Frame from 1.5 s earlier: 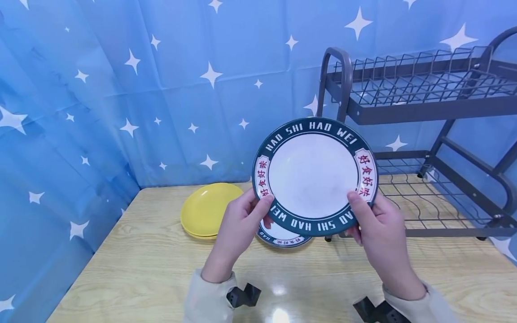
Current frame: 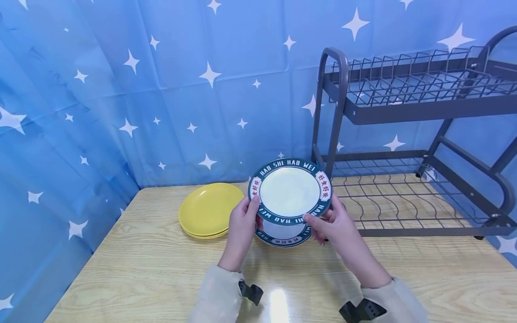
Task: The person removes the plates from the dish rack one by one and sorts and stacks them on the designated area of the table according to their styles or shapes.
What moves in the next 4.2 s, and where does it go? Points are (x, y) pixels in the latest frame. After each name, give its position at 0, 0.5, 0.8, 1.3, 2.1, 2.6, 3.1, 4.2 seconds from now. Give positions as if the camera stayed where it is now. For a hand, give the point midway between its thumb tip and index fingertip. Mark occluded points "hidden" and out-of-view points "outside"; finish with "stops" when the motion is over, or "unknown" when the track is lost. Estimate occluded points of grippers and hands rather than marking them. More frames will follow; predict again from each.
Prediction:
white plate with dark teal lettered rim: (290, 191) (285, 199) (284, 205) (283, 211) (282, 215) (282, 216) (281, 215) hidden
left hand: (266, 200) (264, 203) (263, 211) (262, 221) (262, 227) stops
right hand: (320, 200) (314, 206) (312, 211) (309, 220) (312, 224) stops

